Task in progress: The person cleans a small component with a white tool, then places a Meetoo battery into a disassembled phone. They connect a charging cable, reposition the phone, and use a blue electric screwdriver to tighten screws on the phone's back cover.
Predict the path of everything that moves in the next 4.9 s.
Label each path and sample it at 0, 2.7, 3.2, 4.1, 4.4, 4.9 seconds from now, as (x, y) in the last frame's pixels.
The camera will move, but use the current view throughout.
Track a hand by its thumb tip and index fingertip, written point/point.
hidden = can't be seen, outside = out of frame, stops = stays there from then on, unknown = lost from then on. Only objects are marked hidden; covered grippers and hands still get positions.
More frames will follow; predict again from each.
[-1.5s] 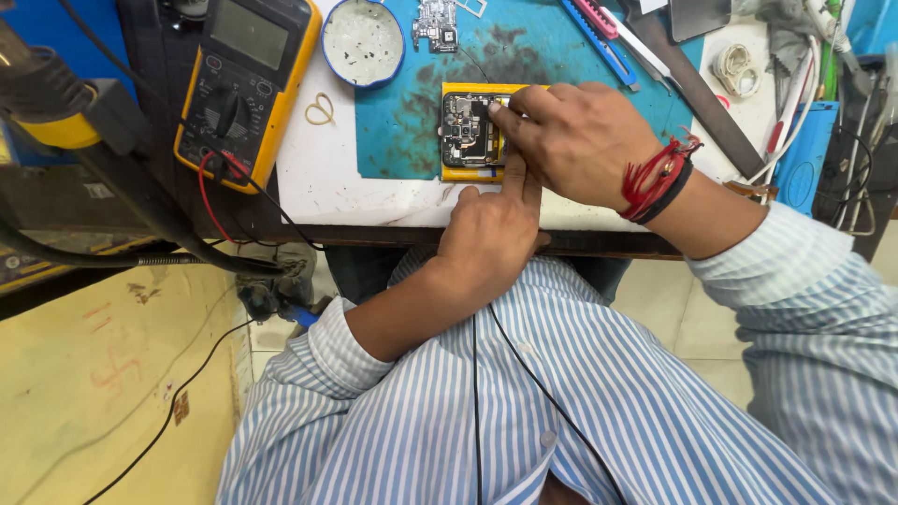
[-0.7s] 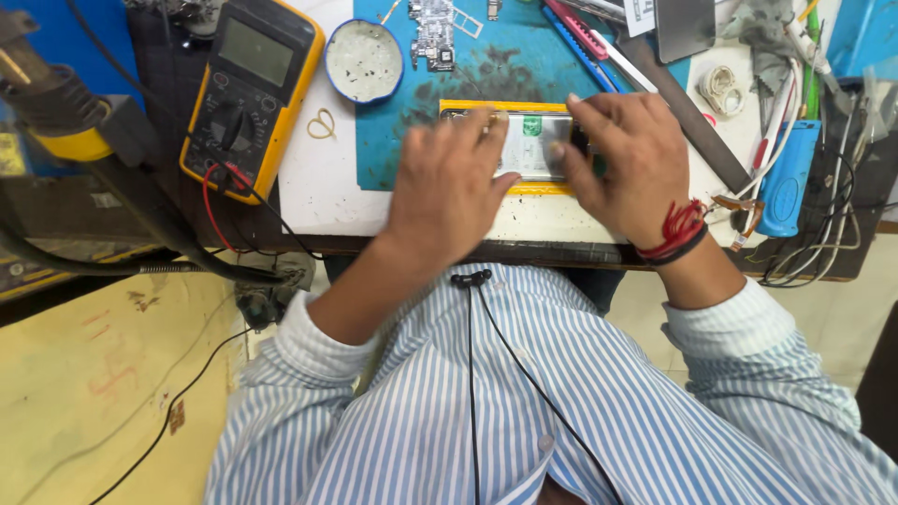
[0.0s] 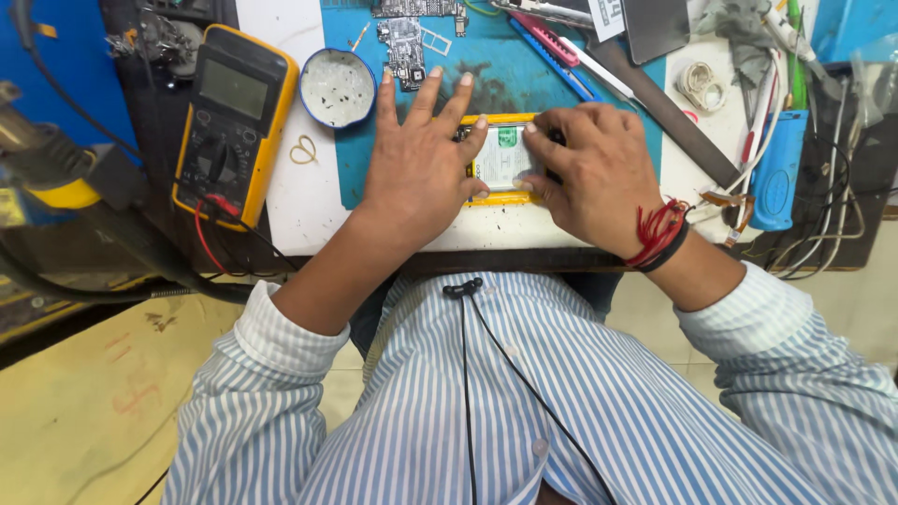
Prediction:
disassembled smartphone: (501, 157) (491, 191) (491, 191) (491, 191) (491, 191) (472, 179)
phone back cover frame: hidden (502, 41) (471, 53) (507, 87) (485, 142) (486, 150)
printed paper leaflet: (606, 17) hidden (556, 63) stops
left hand: (484, 192)/(484, 121) (459, 2)/outside (450, 33)/outside (472, 78)/(442, 26) (388, 163)/(348, 106) (450, 197)/(424, 108)

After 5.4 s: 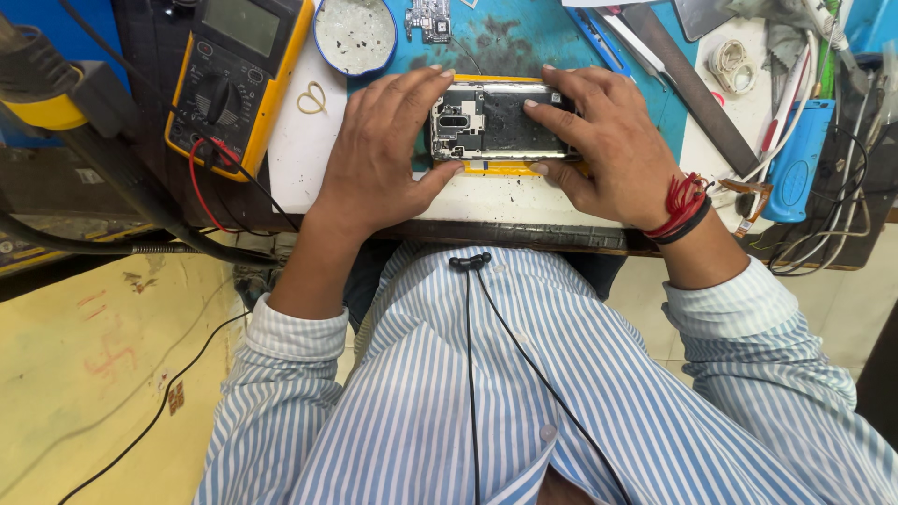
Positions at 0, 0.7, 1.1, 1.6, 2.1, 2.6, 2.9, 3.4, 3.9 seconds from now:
disassembled smartphone: (505, 133) (510, 126) (515, 133) (515, 130) (510, 130) (534, 102) (537, 93) (521, 129) (529, 131)
phone back cover frame: (505, 122) (510, 121) (511, 126) (511, 122) (507, 124) (510, 126) (512, 127) (514, 129) (526, 132)
left hand: (455, 169)/(445, 74) (459, 171)/(450, 88) (467, 172)/(459, 102) (474, 143)/(495, 123) (461, 136)/(477, 108) (503, 120)/(509, 97) (526, 131)/(528, 122) (401, 142)/(371, 90) (470, 176)/(464, 82)
right hand: (549, 173)/(531, 106) (547, 170)/(537, 111) (526, 163)/(522, 120) (538, 146)/(529, 120) (556, 126)/(551, 123) (578, 94)/(586, 84) (578, 93)/(585, 84) (531, 159)/(521, 144) (788, 160)/(838, 126)

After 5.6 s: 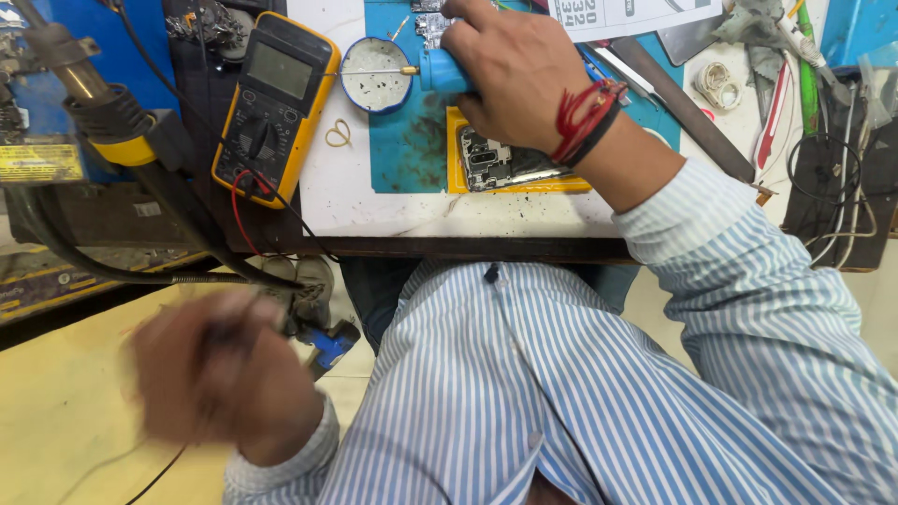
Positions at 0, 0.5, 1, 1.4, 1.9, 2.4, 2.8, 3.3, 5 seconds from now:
disassembled smartphone: (512, 161) (512, 161) (512, 161) (532, 152) (534, 156) (535, 154) (536, 153) (536, 152) (509, 156)
phone back cover frame: (512, 161) (512, 161) (512, 161) (532, 152) (534, 156) (535, 154) (536, 153) (536, 152) (509, 156)
blue electric screwdriver: (446, 70) (458, 85) (550, 78) (635, 184) (655, 197) (605, 205) (566, 216) (538, 222) (421, 17)
right hand: (465, 98)/(455, 41) (476, 117)/(468, 60) (529, 108)/(569, 59) (608, 203)/(647, 170) (633, 213)/(669, 188) (588, 223)/(614, 194) (558, 240)/(578, 202) (533, 248)/(550, 206) (433, 55)/(442, 8)

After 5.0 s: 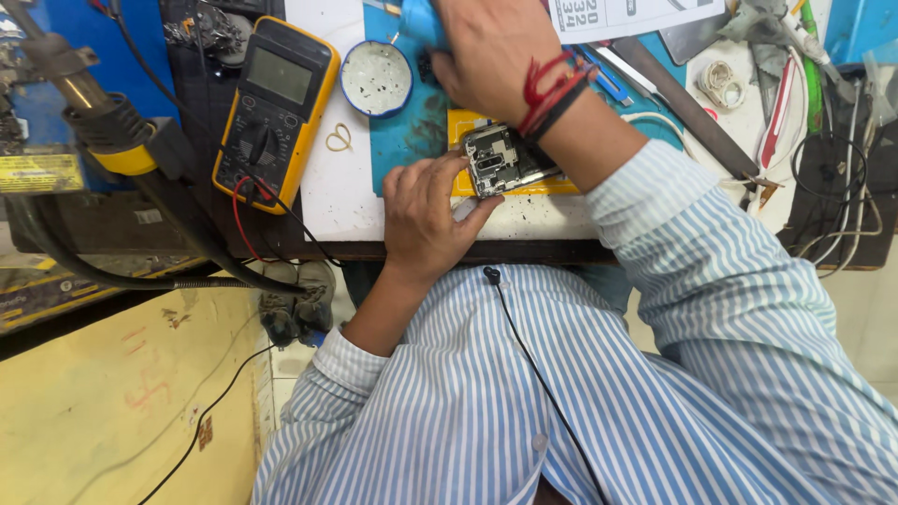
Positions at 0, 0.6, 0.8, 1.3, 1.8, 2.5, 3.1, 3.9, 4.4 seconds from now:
disassembled smartphone: (511, 157) (535, 148) (534, 148) (535, 149) (538, 146) (541, 144) (539, 123) stops
phone back cover frame: (511, 157) (535, 148) (534, 148) (535, 149) (538, 146) (541, 144) (539, 123) stops
blue electric screwdriver: (421, 20) (572, 183) (587, 200) (548, 204) (547, 212) (555, 220) (560, 248) (568, 253) (569, 252)
left hand: (496, 200)/(461, 157) (492, 203)/(460, 162) (489, 204)/(458, 163) (489, 204)/(457, 166) (494, 201)/(460, 166) (486, 203)/(462, 125) (510, 209)/(468, 139) stops
right hand: (433, 56)/(441, 9) (552, 203)/(581, 159) (568, 214)/(594, 180) (540, 224)/(556, 186) (539, 230)/(555, 193) (546, 237)/(565, 198) (550, 265)/(568, 230) (555, 268)/(576, 235) (554, 266)/(577, 233)

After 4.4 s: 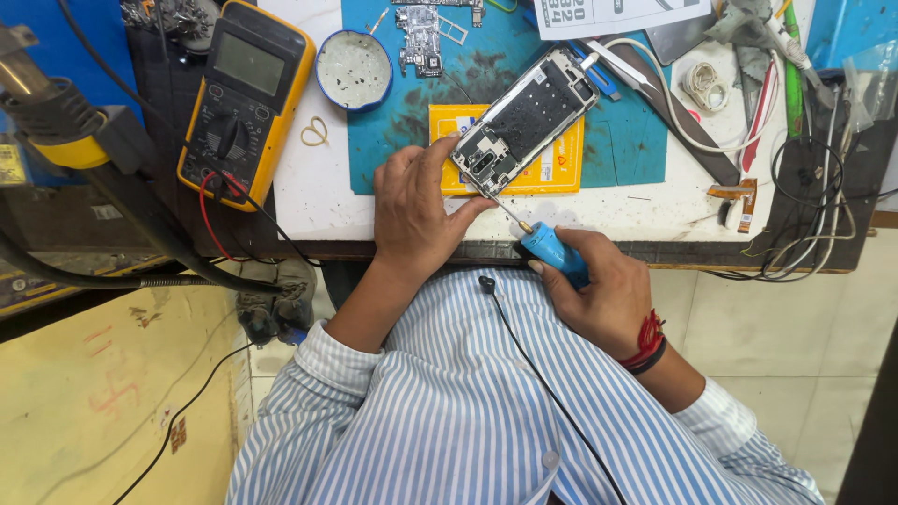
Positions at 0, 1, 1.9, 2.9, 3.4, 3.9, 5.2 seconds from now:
blue electric screwdriver: (553, 252) (560, 254) (561, 254) (563, 254) (560, 257) (560, 255) (571, 255)
left hand: (493, 208)/(451, 137) (493, 207)/(452, 137) (492, 206)/(450, 138) (492, 207)/(448, 140) (491, 206)/(447, 140) (490, 207)/(448, 141) (466, 180)/(440, 132)

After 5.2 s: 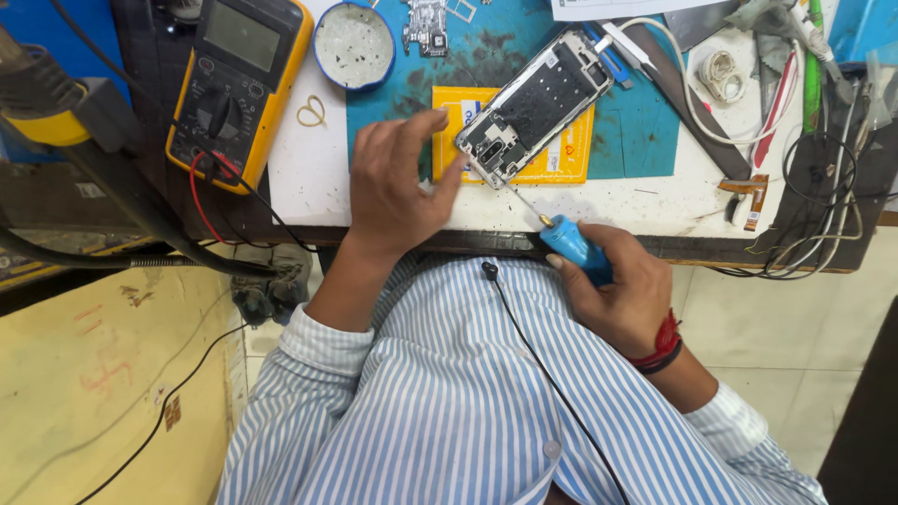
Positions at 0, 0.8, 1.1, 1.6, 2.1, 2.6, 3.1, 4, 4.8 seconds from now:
blue electric screwdriver: (574, 247) (570, 259) (555, 246) (550, 232) (546, 229) (547, 235) (553, 243) (577, 182) (638, 129)
left hand: (469, 167)/(444, 116) (494, 198)/(470, 116) (496, 197)/(467, 112) (496, 196)/(469, 110) (496, 196)/(469, 110) (496, 196)/(469, 110) (498, 197)/(469, 109) (503, 199)/(484, 138) (501, 198)/(485, 139)
right hand: (553, 260)/(580, 229) (551, 270)/(576, 240) (542, 261)/(565, 226) (534, 247)/(559, 212) (532, 247)/(555, 211) (533, 252)/(555, 216) (540, 257)/(561, 219) (570, 204)/(587, 161) (630, 153)/(654, 114)

